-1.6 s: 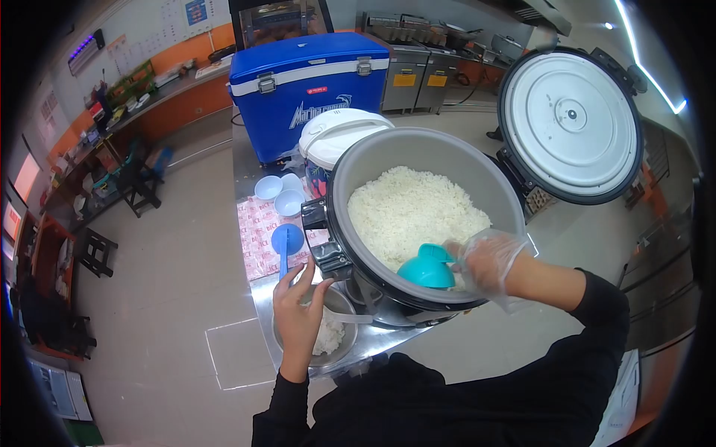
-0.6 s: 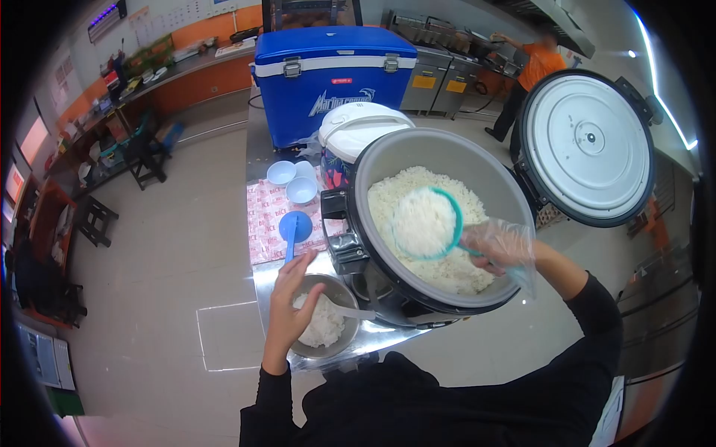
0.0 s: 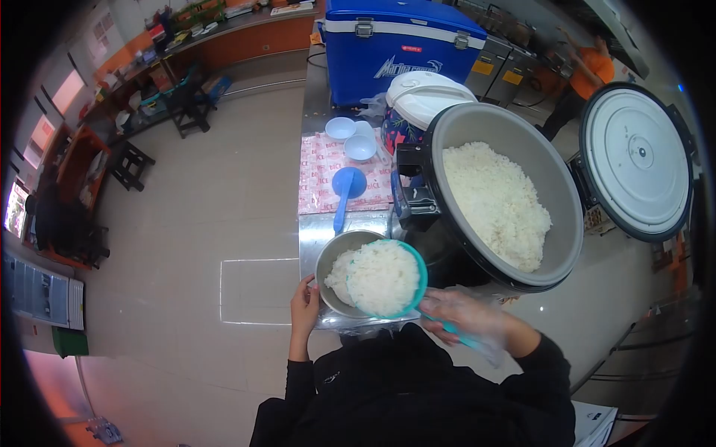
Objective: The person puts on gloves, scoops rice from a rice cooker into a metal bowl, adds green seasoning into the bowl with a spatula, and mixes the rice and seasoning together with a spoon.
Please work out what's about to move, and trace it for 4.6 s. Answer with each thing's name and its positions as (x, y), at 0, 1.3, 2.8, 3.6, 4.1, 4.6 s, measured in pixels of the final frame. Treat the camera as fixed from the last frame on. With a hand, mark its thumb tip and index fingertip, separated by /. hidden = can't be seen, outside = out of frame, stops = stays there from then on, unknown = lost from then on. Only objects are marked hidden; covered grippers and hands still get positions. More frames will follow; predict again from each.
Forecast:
teal plastic rice scoop: (392, 282) hidden (566, 10) (442, 174) (558, 155) (319, 21)
metal mixing bowl: (351, 273) (351, 273) (351, 273) (359, 278) (314, 264) (177, 143)
white plastic rice spoon: (398, 276) (398, 276) (398, 276) (395, 277) (360, 278) (201, 134)
black rice cooker's hinged lid: (639, 160) (639, 160) (600, 159) (531, 189) (505, 146) (505, 146)
left hand: (316, 286)/(313, 276) (267, 300)/(260, 291) (314, 390)/(301, 386) (327, 281)/(320, 276) (280, 264)/(291, 269) (161, 161)/(168, 165)
right hand: (422, 305)/(407, 305) (680, 314)/(685, 306) (607, 60)/(608, 56) (462, 160)/(442, 128) (576, 190)/(584, 159) outside

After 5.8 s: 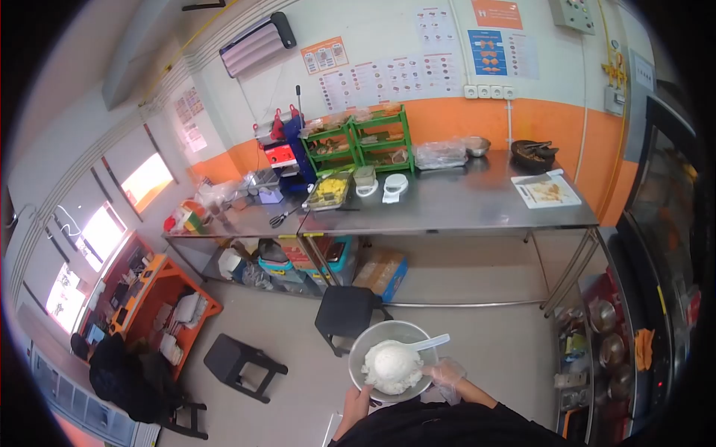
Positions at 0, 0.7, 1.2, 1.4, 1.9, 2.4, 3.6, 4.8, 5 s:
metal mixing bowl: (393, 360) (427, 200) (428, 187) stops
white plastic rice spoon: (428, 343) (448, 194) (446, 182) stops
square tub of green seasoning: (365, 178) (365, 178) (366, 173) (363, 170) (370, 195) (371, 189) (375, 179) (381, 175) (381, 168)
clear square tub lid: (365, 173) (365, 173) (365, 170) (362, 167) (370, 198) stops
lime green measuring spatula: hidden hidden (352, 164) (352, 164) (350, 159) (348, 153) (391, 178) (380, 166) (386, 159)
left hand: (369, 384)/(375, 385) (376, 185)/(356, 180) (376, 173)/(354, 166) (369, 173)/(351, 161) (376, 200)/(363, 185) (376, 198)/(366, 183) (362, 183)/(365, 194) (384, 182)/(370, 169) (384, 176)/(372, 162)
right hand: (423, 380)/(420, 370) (442, 205)/(441, 208) (443, 189)/(450, 199) (416, 150)/(422, 157) (347, 167)/(350, 170) (350, 160)/(351, 156) (401, 175)/(402, 173) (383, 171)/(378, 165) (391, 164)/(384, 157)

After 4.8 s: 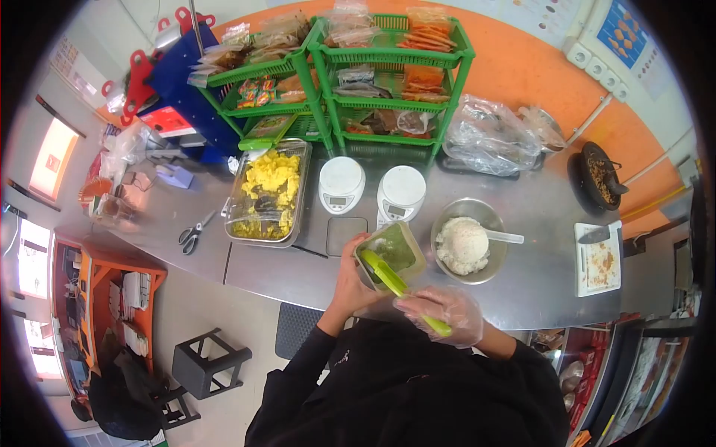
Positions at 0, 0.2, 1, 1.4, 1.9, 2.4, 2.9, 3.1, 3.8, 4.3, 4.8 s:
square tub of green seasoning: (390, 257) (396, 245) (450, 245) (452, 234) (429, 225) (435, 224) (455, 229) (469, 239) (475, 233) (440, 220) (423, 221)
lime green measuring spatula: (403, 291) (425, 284) (484, 261) (504, 262) (512, 266) (510, 271) (537, 267) (505, 258) (506, 255) (517, 254) (488, 263)
left hand: (397, 286)/(365, 237) (401, 275)/(374, 223) (446, 269)/(451, 218) (451, 261)/(442, 206) (429, 253)/(410, 197) (435, 252)/(417, 196) (448, 257)/(448, 200) (458, 262)/(471, 209) (464, 260)/(478, 204) (439, 248)/(428, 189) (424, 249)/(405, 192)
right hand: (410, 317)/(399, 305) (438, 311)/(425, 298) (512, 255)/(497, 251) (537, 268)/(524, 262) (512, 283)/(516, 269) (505, 301)/(510, 280) (543, 285)/(544, 273) (509, 279)/(505, 268) (531, 250)/(517, 248) (545, 262)/(533, 255) (486, 296)/(488, 278)

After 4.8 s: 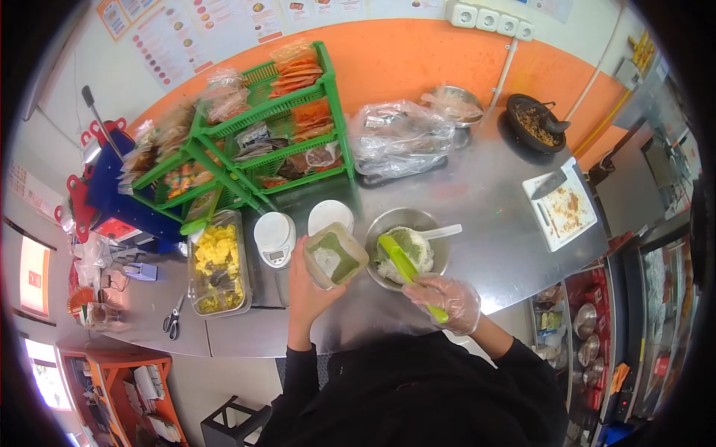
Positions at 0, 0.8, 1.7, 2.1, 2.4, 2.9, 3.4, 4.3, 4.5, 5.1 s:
square tub of green seasoning: (335, 256) (362, 253) (380, 252) (384, 248) (379, 253) (338, 269) (352, 308) stops
clear square tub lid: (284, 287) (284, 287) (284, 287) (284, 287) (284, 287) (284, 287) (284, 287) (293, 281) (293, 282) (344, 312)
lime green measuring spatula: (409, 274) (446, 249) (409, 272) (425, 259) (423, 259) (461, 254) (442, 281) (446, 284) (445, 286) (469, 266)
left hand: (345, 281)/(307, 238) (365, 279)/(340, 231) (381, 277)/(366, 228) (384, 275)/(372, 222) (379, 281)/(371, 224) (355, 294)/(304, 256) (369, 330)/(320, 301) (317, 281)/(271, 272) (317, 284)/(269, 272) (365, 327)/(328, 285)
right hand: (421, 304)/(409, 290) (474, 252)/(460, 245) (414, 286)/(406, 276) (440, 249)/(428, 250) (450, 245)/(436, 247) (492, 252)/(480, 250) (448, 311)/(446, 300) (450, 314)/(448, 301) (451, 314)/(450, 300) (494, 271)/(490, 262)

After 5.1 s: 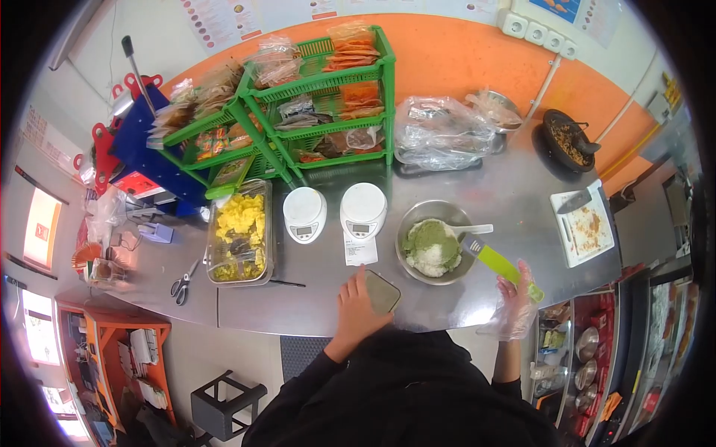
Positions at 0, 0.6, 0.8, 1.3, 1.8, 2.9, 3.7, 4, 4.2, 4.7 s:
metal mixing bowl: (436, 241) (436, 241) (436, 241) (436, 241) (436, 241) (436, 241) (436, 241) (436, 241) (439, 243) (482, 324)
white plastic rice spoon: (470, 229) (470, 229) (470, 229) (470, 229) (470, 229) (470, 229) (470, 229) (470, 229) (473, 235) (514, 338)
square tub of green seasoning: (378, 296) (378, 296) (378, 296) (378, 296) (378, 296) (324, 298) (331, 284) (300, 213) (303, 199) (343, 234)
clear square tub lid: (378, 293) (374, 291) (355, 290) (299, 286) (288, 272) (311, 299) (327, 282) (300, 210) (303, 196) (342, 231)
lime green measuring spatula: (499, 265) (434, 238) (359, 213) (263, 170) (267, 172) (267, 172) (267, 172) (267, 172) (267, 172) hidden
left hand: (390, 314)/(359, 266) (387, 319)/(365, 271) (373, 317)/(345, 270) (336, 308)/(293, 272) (331, 295)/(277, 262) (342, 327)/(289, 286) (346, 300)/(305, 268) (320, 227)/(274, 201) (321, 208)/(277, 186) (383, 247)/(354, 205)
right hand: (524, 272)/(519, 264) (472, 251)/(464, 241) (395, 220)/(387, 213) (264, 170)/(271, 167) (295, 232)/(303, 198) (345, 297)/(301, 283) (472, 265)/(486, 264) (461, 266)/(455, 269) (456, 270)/(449, 273) (477, 357)/(467, 357)

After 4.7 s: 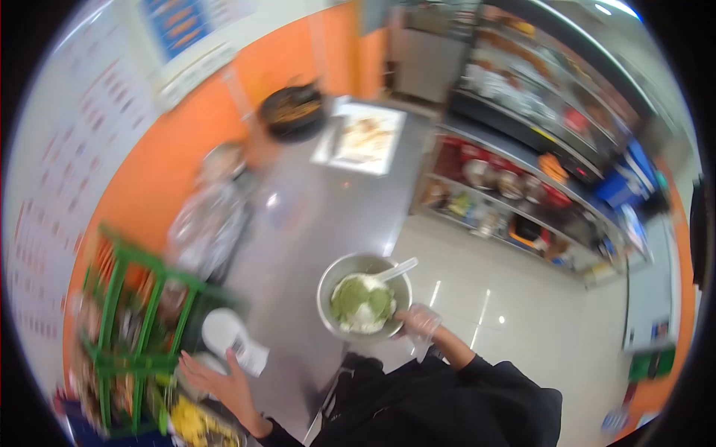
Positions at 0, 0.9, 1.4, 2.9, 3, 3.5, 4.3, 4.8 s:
metal mixing bowl: (364, 297) (612, 332) (636, 319) (647, 214) stops
white plastic rice spoon: (395, 272) (622, 342) (643, 329) (652, 215) (652, 215) (650, 215) (645, 219) (648, 213)
small pale blue bowl: hidden hidden (663, 227) (629, 205) stops
small pale blue bowl: hidden hidden (659, 228) (632, 213) stops
left hand: (228, 353)/(182, 353) (612, 272)/(615, 254) (648, 250)/(648, 245) (642, 211)/(641, 205) (647, 215)/(644, 208) (638, 220)/(634, 213) stops
right hand: (395, 315)/(393, 323) (606, 351)/(599, 351) (631, 333)/(626, 333) (652, 227)/(650, 228) (655, 217)/(654, 215) (650, 217)/(649, 218) (646, 227)/(645, 226) (649, 218)/(649, 219)

